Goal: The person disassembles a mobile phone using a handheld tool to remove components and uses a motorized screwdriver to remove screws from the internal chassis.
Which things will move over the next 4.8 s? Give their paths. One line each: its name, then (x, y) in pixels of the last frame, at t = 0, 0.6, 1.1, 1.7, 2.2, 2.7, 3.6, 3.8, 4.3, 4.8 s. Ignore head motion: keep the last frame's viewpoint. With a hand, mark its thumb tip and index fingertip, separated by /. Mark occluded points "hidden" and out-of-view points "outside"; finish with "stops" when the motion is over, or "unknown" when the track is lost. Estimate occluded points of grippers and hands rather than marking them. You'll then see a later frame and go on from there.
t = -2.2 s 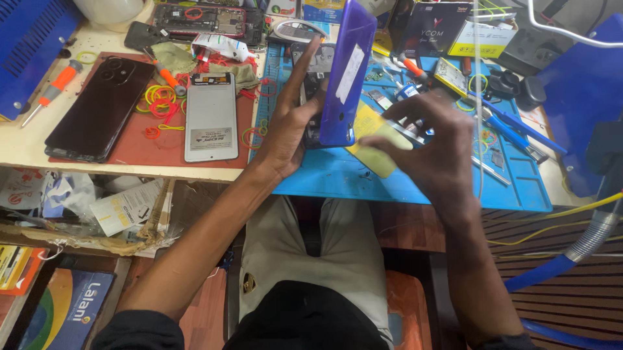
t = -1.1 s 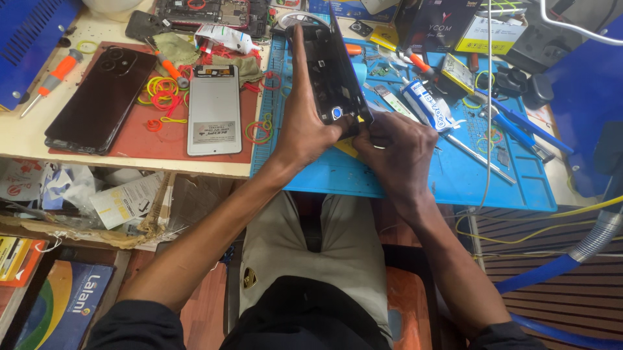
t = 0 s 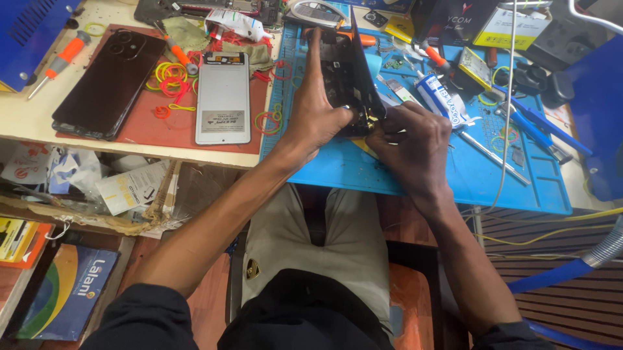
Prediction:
phone back cover, blue outside and dark inside: (366, 66) (376, 63) (383, 64) (411, 36) (337, 122) (335, 126) (335, 118) (336, 113) (332, 109) (348, 111)
phone body with exposed internals: (341, 86) (339, 83) (324, 78) (331, 98) hidden hidden hidden hidden hidden hidden
grey motorized screwdriver: (388, 102) (388, 102) (388, 102) (388, 102) (403, 114) (416, 124) (454, 118) (415, 109) (399, 102) (475, 76)
left hand: (353, 109)/(314, 24) (355, 114)/(314, 26) (340, 103)/(302, 20) (328, 95)/(309, 45) (339, 71)/(377, 82) (351, 88)/(368, 65) (362, 78)/(372, 52) (362, 71)/(366, 60) (350, 65)/(363, 54) (357, 88)/(371, 64)
right hand: (376, 131)/(382, 128) (381, 126)/(387, 124) (386, 121)/(388, 112) (439, 82)/(422, 84) (396, 88)/(382, 101) (390, 128)/(393, 107) (444, 89)/(410, 89) (409, 105)/(391, 80) (419, 102)/(376, 100) (458, 85)/(441, 67)

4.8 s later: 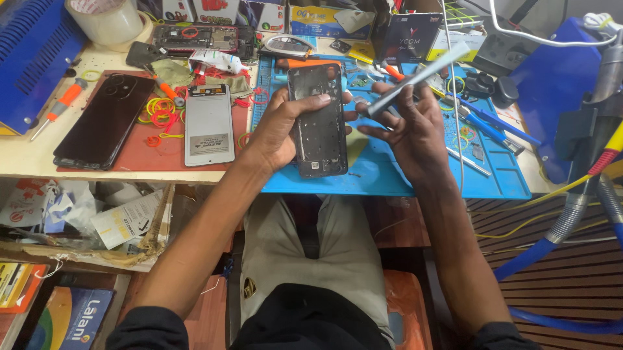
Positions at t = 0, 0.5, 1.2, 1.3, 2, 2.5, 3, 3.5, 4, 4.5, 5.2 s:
phone back cover, blue outside and dark inside: (319, 121) (315, 129) stops
grey motorized screwdriver: (414, 81) (429, 93) (425, 93) (422, 93) (422, 94) (421, 95) (418, 95) stops
left hand: (324, 100)/(335, 79) (332, 108)/(339, 81) (337, 105)/(339, 84) (339, 106)/(340, 86) (328, 107)/(339, 83) stops
right hand: (411, 91)/(398, 78) (403, 92)/(411, 84) (395, 94)/(409, 87) (392, 96)/(407, 86) (393, 95)/(407, 88) (393, 95)/(405, 90) (391, 95)/(402, 90) stops

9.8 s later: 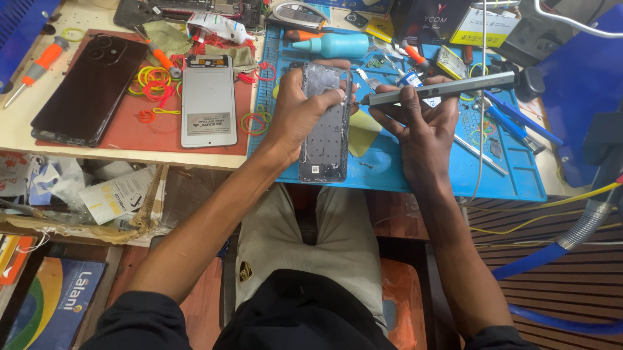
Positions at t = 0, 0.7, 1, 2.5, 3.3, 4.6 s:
left hand: (342, 93)/(350, 67) (336, 94)/(350, 68) (337, 96)/(341, 60) (338, 95)/(338, 57) stops

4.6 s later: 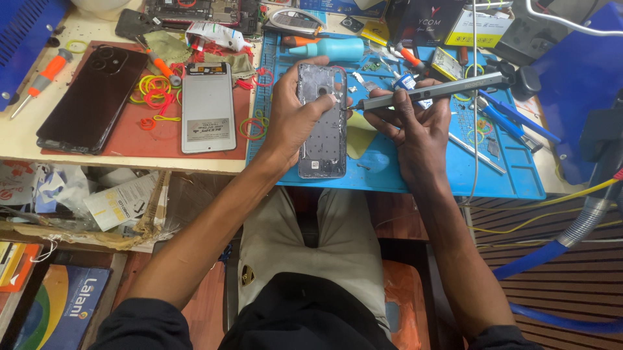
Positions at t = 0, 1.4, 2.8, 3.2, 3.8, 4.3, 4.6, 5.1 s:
left hand: (332, 97)/(330, 60) (340, 94)/(337, 54) (333, 97)/(328, 58) (334, 97)/(329, 57) (333, 98)/(327, 61) (337, 90)/(337, 74) (335, 92)/(335, 75) (336, 91)/(338, 70)

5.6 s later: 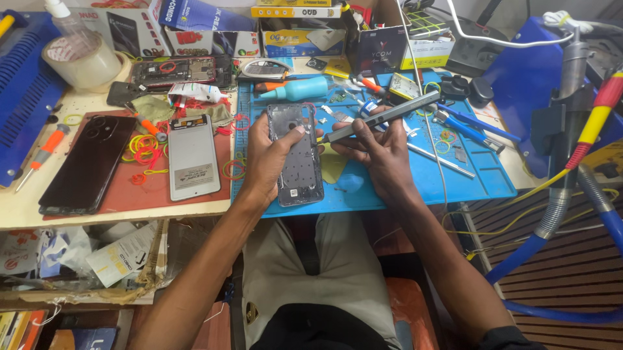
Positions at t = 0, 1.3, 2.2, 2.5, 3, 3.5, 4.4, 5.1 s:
phone back cover, blue outside and dark inside: (295, 155) (294, 155) (293, 154) (292, 154) (291, 147) (292, 117) (290, 136) (289, 134)
grey motorized screwdriver: (383, 118) (382, 119) (379, 121) (379, 121) (381, 118) (387, 84) (381, 107) (382, 106)
left hand: (302, 127)/(302, 111) (301, 127)/(303, 111) (299, 127)/(299, 113) (299, 128)/(299, 113) (296, 133)/(300, 108) (298, 99)/(308, 92) (301, 120)/(305, 111) (298, 118)/(302, 109)
right hand: (359, 123)/(368, 112) (360, 125)/(369, 115) (358, 126)/(367, 116) (358, 126)/(368, 116) (359, 121)/(368, 113) (360, 88)/(368, 81) (357, 113)/(369, 102) (357, 112)/(368, 101)

